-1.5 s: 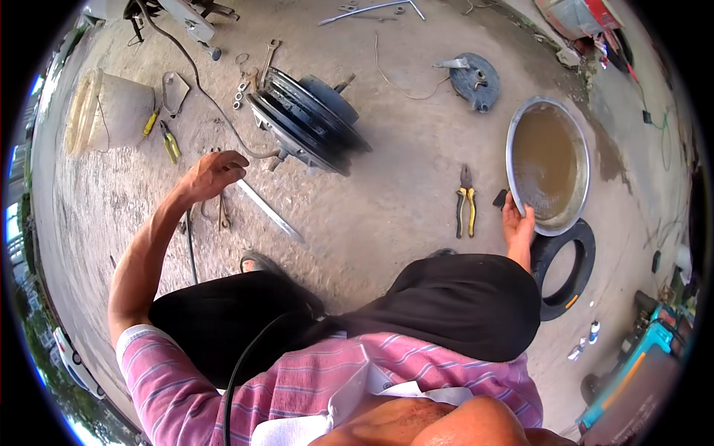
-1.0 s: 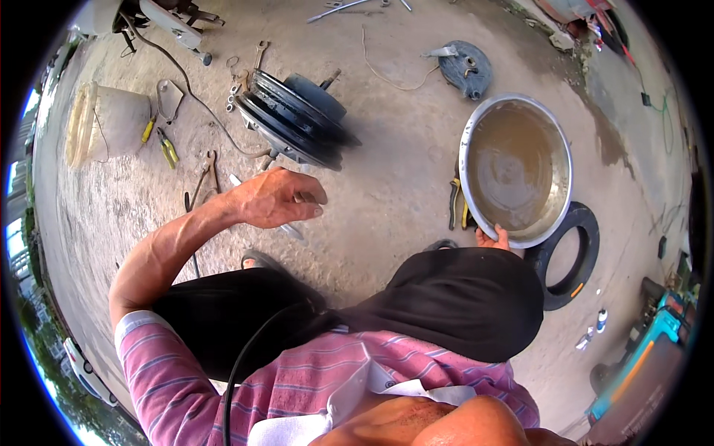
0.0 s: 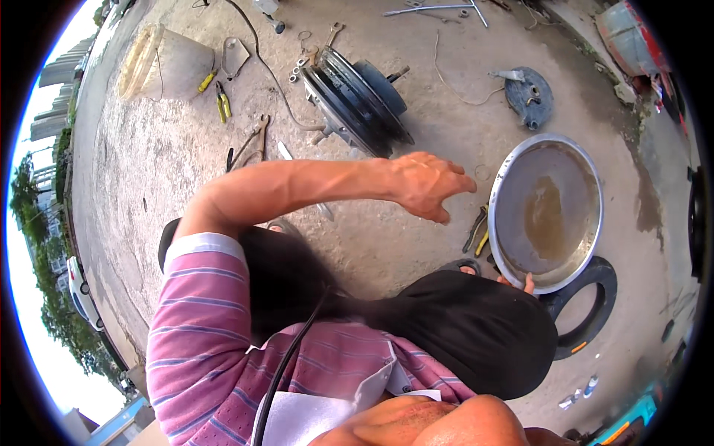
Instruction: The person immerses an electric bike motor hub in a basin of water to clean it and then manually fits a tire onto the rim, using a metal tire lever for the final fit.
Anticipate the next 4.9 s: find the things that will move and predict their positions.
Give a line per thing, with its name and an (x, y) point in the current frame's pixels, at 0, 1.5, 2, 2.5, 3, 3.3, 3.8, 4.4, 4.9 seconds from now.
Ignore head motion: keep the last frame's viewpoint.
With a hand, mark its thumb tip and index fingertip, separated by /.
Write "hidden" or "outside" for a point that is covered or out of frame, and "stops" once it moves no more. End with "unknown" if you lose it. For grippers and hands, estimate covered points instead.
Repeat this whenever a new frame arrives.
round metal basin: (546, 213) (481, 168) (453, 135) (442, 115) (435, 109) (425, 102) stops
black e-bike motor hub with rim: (354, 103) (314, 116) (293, 128) (285, 119) (286, 118) (279, 125) (319, 105) (325, 108) (306, 110)
left hand: (442, 218)/(468, 188) (287, 137)/(283, 93) (264, 152)/(263, 108) (252, 138)/(261, 92) (258, 130)/(269, 92) (253, 142)/(264, 101) (258, 140)/(257, 124) (269, 124)/(286, 143) (257, 115)/(264, 137)
right hand: (527, 272)/(509, 269) (500, 253)/(493, 238) (478, 201)/(480, 187) (467, 175)/(469, 164) (452, 174)/(448, 174) (377, 118)/(390, 128) (347, 71)/(359, 78) (349, 78)/(364, 87) (343, 82)/(351, 92)

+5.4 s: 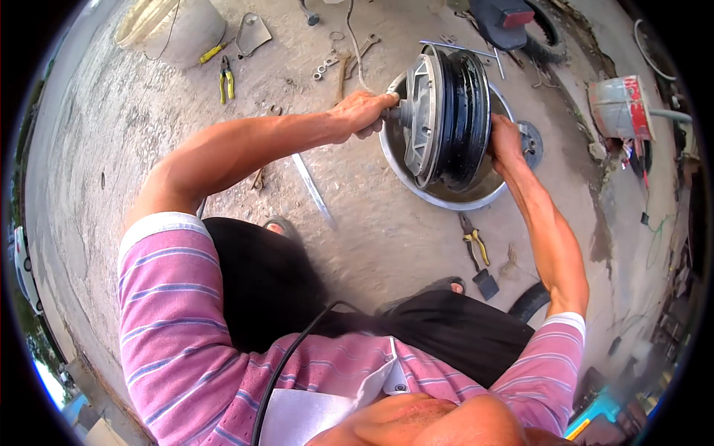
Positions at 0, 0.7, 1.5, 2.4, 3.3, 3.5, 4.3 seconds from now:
black e-bike motor hub with rim: (446, 118) (457, 122) stops
left hand: (393, 95)/(387, 122) (424, 98)/(410, 117) (425, 101)/(410, 118) (425, 104)/(407, 120) (424, 102)/(406, 118) (423, 100)/(405, 116) (421, 100)/(403, 111)
right hand: (486, 114)/(484, 123) (498, 131)/(486, 134) (485, 104)/(486, 86) (478, 89)/(475, 75) (473, 196)/(474, 184) (463, 168)/(465, 159) (484, 71)/(482, 66)

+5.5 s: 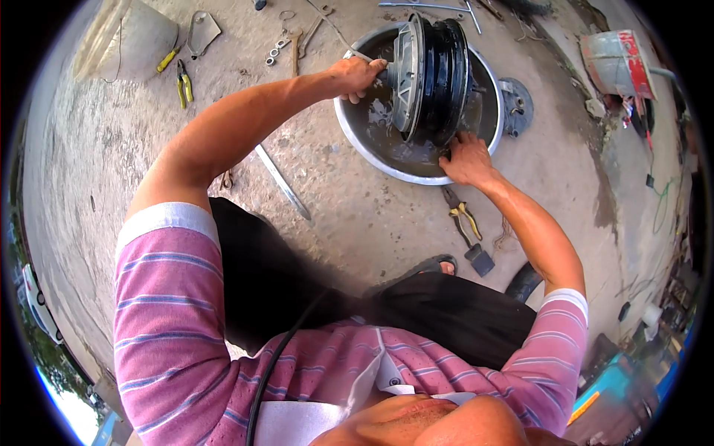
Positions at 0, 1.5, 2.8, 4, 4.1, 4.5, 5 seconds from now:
black e-bike motor hub with rim: (431, 80) (432, 78) (421, 76) (418, 78) (424, 81) (424, 75) (419, 71)
left hand: (387, 60)/(367, 85) (386, 59)/(370, 83) (372, 62)/(357, 91) (370, 68)/(359, 97) (374, 70)/(365, 98) (372, 66)/(364, 96) (375, 61)/(361, 88)
right hand: (445, 161)/(451, 144) (440, 158)/(454, 156) (462, 123)/(461, 125) (431, 185)/(421, 153) (438, 189)/(430, 169) (447, 131)/(447, 119) (469, 41)/(463, 34)

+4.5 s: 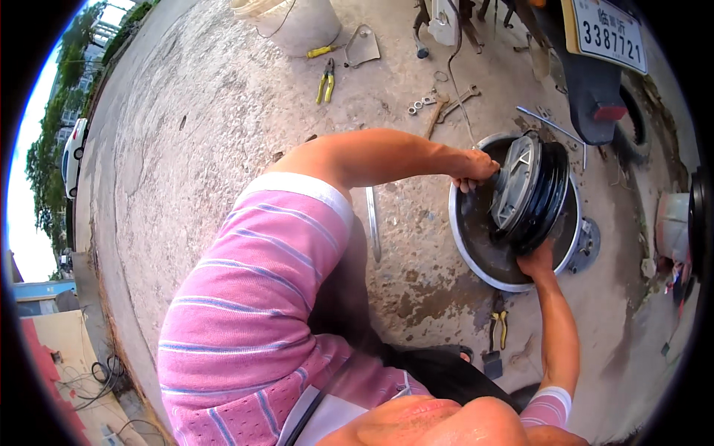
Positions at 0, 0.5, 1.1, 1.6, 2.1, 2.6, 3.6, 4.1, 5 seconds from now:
left hand: (498, 165)/(480, 186) (502, 162)/(481, 179) (503, 161)/(482, 178) (504, 159)/(484, 175) (498, 156)/(477, 171) (496, 159)/(474, 175) (501, 154)/(486, 164) (502, 156)/(486, 168) (504, 158)/(484, 172)
right hand: (525, 246)/(530, 236) (583, 189)/(581, 181) (521, 279)/(523, 264) (520, 246)/(528, 247) (554, 203)/(545, 225) (531, 228)/(524, 235) (514, 244)/(527, 213) (493, 270)/(498, 240) (530, 240)/(538, 254)

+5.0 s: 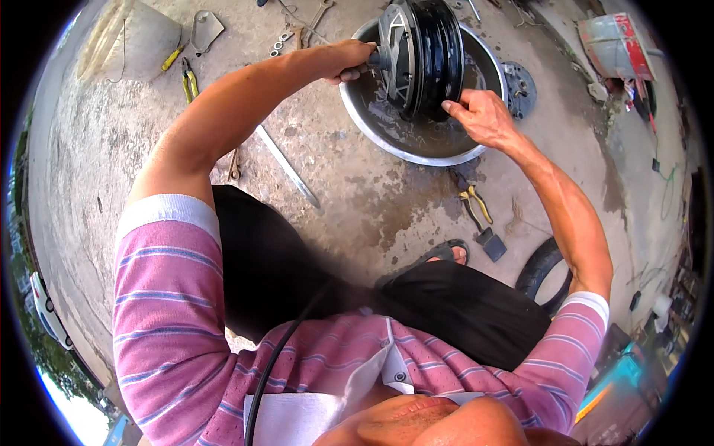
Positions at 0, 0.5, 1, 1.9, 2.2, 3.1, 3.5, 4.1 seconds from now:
black e-bike motor hub with rim: (422, 58) (408, 63) (406, 67) (412, 67) (412, 61) (434, 60) stops
left hand: (376, 44)/(362, 67) (365, 46)/(350, 71) (359, 48)/(338, 75) (402, 16)/(401, 4) (421, 7)/outside (438, 6)/(430, 1) (433, 3)/(425, 3) (428, 6)/(423, 4)
right hand: (444, 103)/(464, 113) (431, 53)/(450, 68) (424, 63)/(445, 74) (433, 138)/(436, 129) (431, 97)/(425, 101) (424, 181)/(428, 139) (442, 134)/(446, 117) (455, 88)/(459, 92)

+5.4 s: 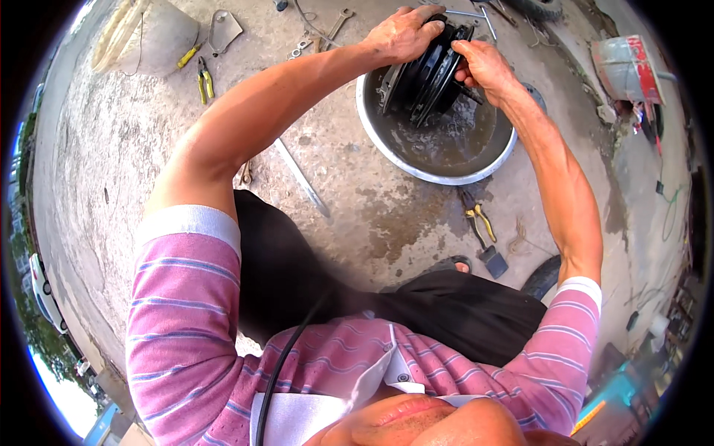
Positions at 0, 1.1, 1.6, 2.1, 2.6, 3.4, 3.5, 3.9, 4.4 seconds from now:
left hand: (436, 24)/(437, 8) (429, 13)/(425, 7) (423, 11)/(426, 13) (421, 12)/(423, 10) (421, 11)/(420, 12) (431, 19)/(422, 21) (432, 24)/(425, 26) (436, 29)/(436, 20) (432, 24)/(434, 22)
right hand: (447, 44)/(448, 58) (458, 97)/(457, 106) (437, 41)/(441, 16) (445, 18)/(443, 12) (407, 141)/(404, 103) (414, 106)/(431, 124) (426, 87)/(437, 108) (461, 43)/(466, 64) (430, 142)/(435, 135)

